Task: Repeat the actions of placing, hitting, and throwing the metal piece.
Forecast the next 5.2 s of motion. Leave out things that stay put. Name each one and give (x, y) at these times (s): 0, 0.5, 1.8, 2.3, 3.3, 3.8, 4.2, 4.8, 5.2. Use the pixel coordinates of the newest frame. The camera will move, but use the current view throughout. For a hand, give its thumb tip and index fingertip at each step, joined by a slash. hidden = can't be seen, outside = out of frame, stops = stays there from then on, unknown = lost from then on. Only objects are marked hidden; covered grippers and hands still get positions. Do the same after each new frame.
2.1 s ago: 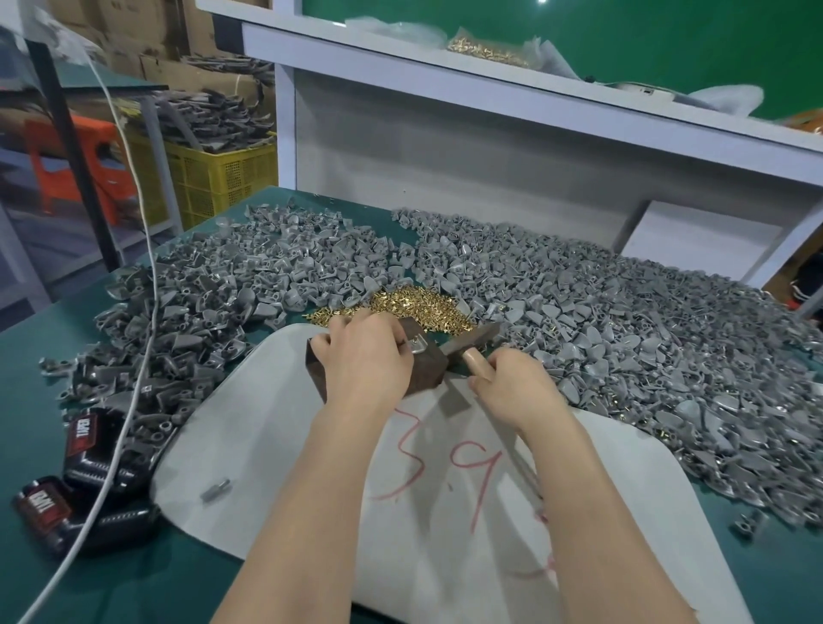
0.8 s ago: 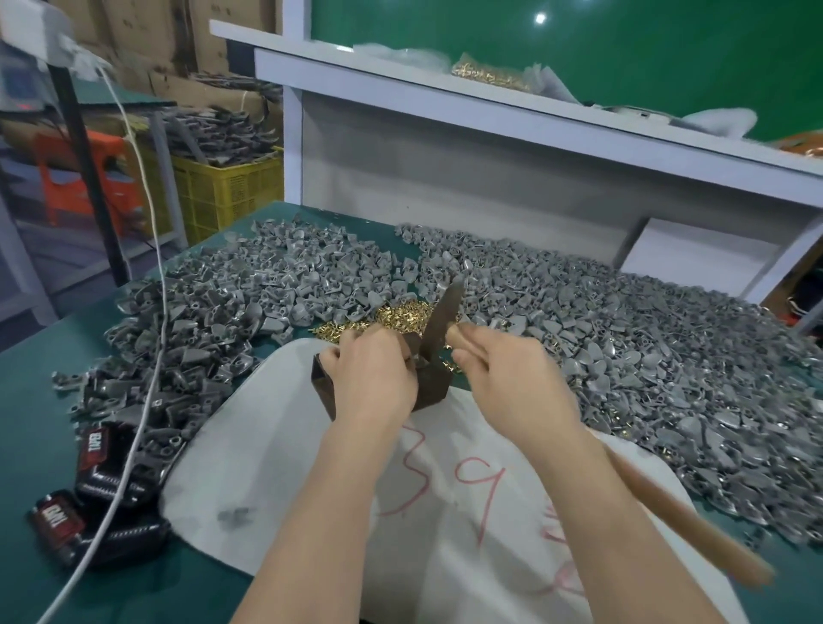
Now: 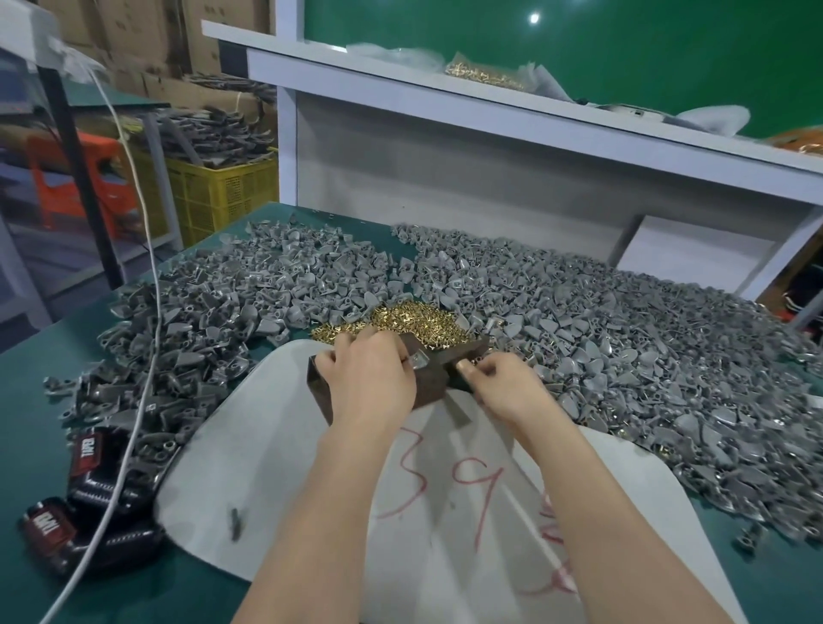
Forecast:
wooden-handled hammer: (468, 363) (481, 394) stops
small grey metal piece: (418, 359) (531, 273) hidden hidden hidden hidden hidden hidden hidden
small grey metal piece: hidden hidden (413, 296) (391, 315) (408, 355) (414, 357) (422, 357) (421, 357) (412, 357)
tiny brass pin: hidden hidden hidden hidden hidden (436, 309) (431, 330) (428, 333) (415, 351)
left hand: (397, 349)/(404, 347) (392, 308)/(383, 288) (413, 299)/(414, 292) (386, 310)/(390, 308) (389, 349)/(392, 347) (395, 348)/(398, 346) (404, 342)/(402, 329) (405, 331)/(405, 325) (397, 345)/(402, 342)
right hand: (462, 359)/(471, 386) (497, 274)/(525, 256) (422, 301)/(404, 283) (430, 339)/(426, 338) (433, 344)/(427, 350) (437, 310)/(428, 304) (431, 338)/(421, 321) (428, 331)/(423, 331) (418, 349)/(415, 352)

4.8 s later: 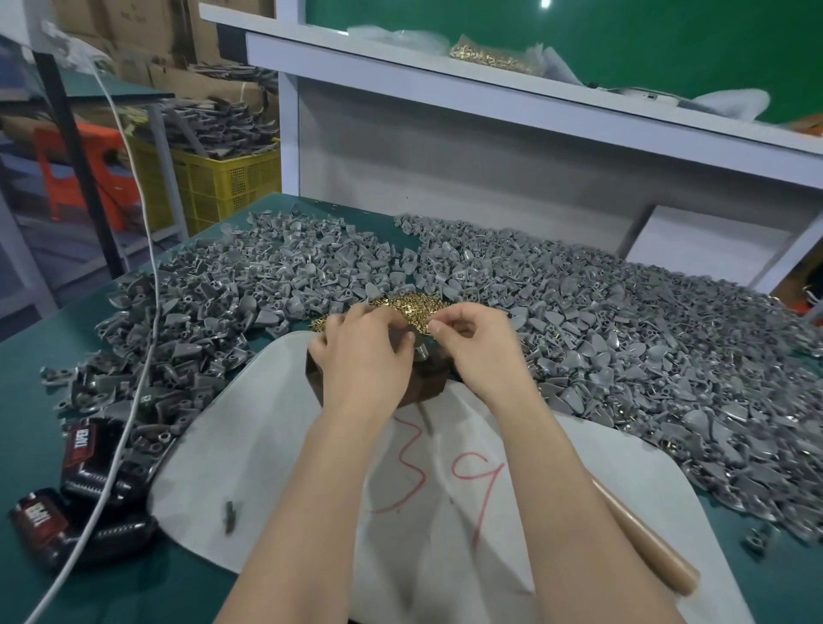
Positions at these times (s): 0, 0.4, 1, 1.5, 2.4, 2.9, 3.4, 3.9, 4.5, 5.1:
wooden-handled hammer: (630, 521) (630, 521) (630, 521) (630, 521) (429, 322) (415, 321) (414, 327) (437, 312) (456, 316) (476, 304)
tiny brass pin: (430, 325) (416, 344) hidden hidden hidden hidden hidden hidden hidden hidden
left hand: (406, 323)/(405, 317) (398, 337)/(403, 334) (388, 350)/(398, 339) (397, 341)/(402, 342) (400, 342)/(402, 343) (400, 339)/(404, 349) (399, 340)/(406, 347) (398, 342)/(398, 347) stops
right hand: (429, 323)/(425, 324) (419, 342)/(416, 344) (419, 334)/(414, 332) (428, 331)/(422, 318) (427, 341)/(445, 356) (424, 343)/(430, 346) (424, 345)/(428, 346) (425, 325)/(435, 321) (469, 323)/(463, 289) (483, 312)/(478, 278)

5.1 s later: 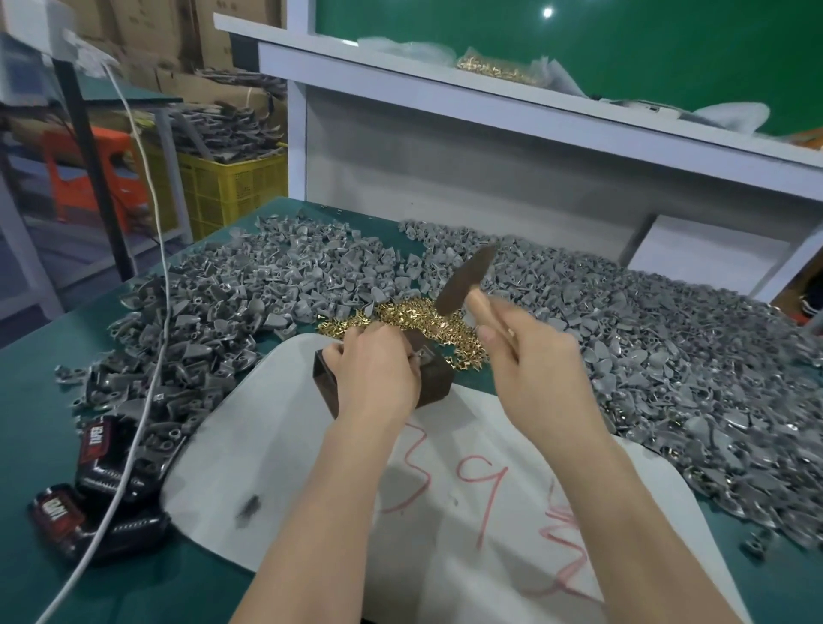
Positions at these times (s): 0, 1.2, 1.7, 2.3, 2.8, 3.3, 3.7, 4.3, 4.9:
wooden-handled hammer: (484, 309) (588, 499) stops
small grey metal piece: hidden hidden hidden (340, 273) (436, 302) (387, 299) (414, 352) (416, 353) (421, 355)
left hand: (407, 342)/(404, 351) (402, 338)/(413, 340) (364, 275)/(357, 252) (335, 275)/(323, 253) (405, 292)/(428, 308) (386, 302)/(383, 299) (397, 336)/(404, 337) (397, 343)/(402, 342) (401, 342)/(406, 343)
right hand: (489, 317)/(484, 284) (450, 337)/(448, 315) (366, 297)/(366, 284) (332, 273)/(335, 272) (436, 304)/(429, 289) (444, 317)/(432, 310) (434, 338)/(425, 344) (444, 337)/(438, 340) (460, 332)/(446, 324)

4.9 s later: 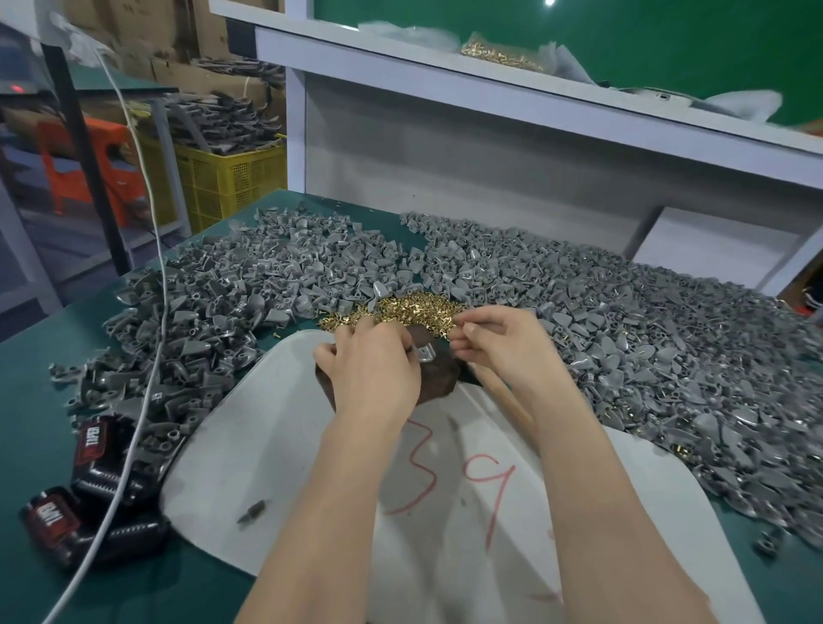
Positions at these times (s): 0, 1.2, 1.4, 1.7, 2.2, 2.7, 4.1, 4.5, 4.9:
wooden-handled hammer: (504, 399) (504, 399) (504, 399) (504, 399) (504, 399) (504, 399) (468, 332) (487, 289) (465, 336)
tiny brass pin: (458, 325) (426, 340) (434, 338) (420, 344) (420, 346) (422, 346) hidden hidden hidden
right hand: (466, 328)/(451, 320) (436, 339)/(421, 334) (440, 338)/(428, 332) (424, 343)/(417, 340) (427, 342)/(421, 343) (428, 344)/(423, 347) (465, 335)/(454, 298) (484, 309)/(484, 269) (465, 333)/(461, 302)

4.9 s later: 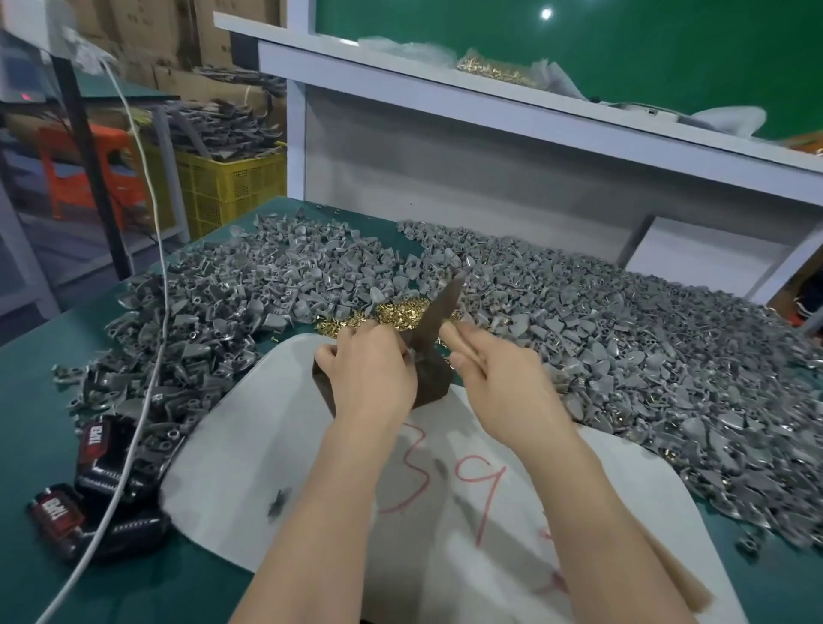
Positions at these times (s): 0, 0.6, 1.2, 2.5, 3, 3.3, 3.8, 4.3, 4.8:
wooden-handled hammer: (458, 340) (476, 360) hidden (496, 394) stops
small grey metal piece: hidden hidden hidden (431, 305) (408, 299) (406, 341) (411, 351) (411, 348) (419, 354)
tiny brass pin: hidden hidden hidden hidden hidden hidden hidden (430, 317) (426, 344)
left hand: (397, 342)/(397, 347) (392, 338)/(399, 342) (347, 302)/(347, 279) (423, 313)/(429, 295) (401, 303)/(406, 288) (396, 338)/(402, 321) (399, 343)/(392, 336) (395, 343)/(396, 339) (403, 346)/(403, 343)
right hand: (458, 337)/(454, 307) (475, 358)/(483, 361) (389, 290)/(391, 269) (435, 296)/(430, 308) (424, 296)/(409, 302) (436, 341)/(431, 337) (440, 343)/(433, 345) (431, 318)/(431, 325) (431, 343)/(423, 336)

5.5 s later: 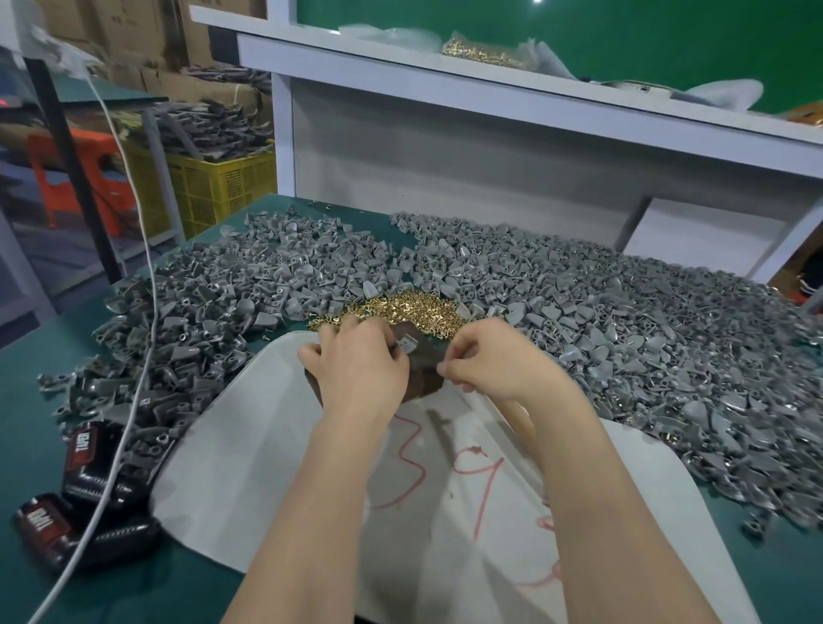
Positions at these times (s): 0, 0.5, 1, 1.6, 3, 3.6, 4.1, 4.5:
tiny brass pin: (475, 450) (463, 464) (432, 312) (410, 336) (413, 340) (414, 339) hidden hidden
right hand: (437, 365)/(445, 372) (461, 460)/(477, 458) (439, 316)/(427, 314) (414, 336)/(408, 336) (420, 337)/(409, 342) (418, 335)/(413, 340) (428, 331)/(421, 336) (425, 331)/(417, 333)

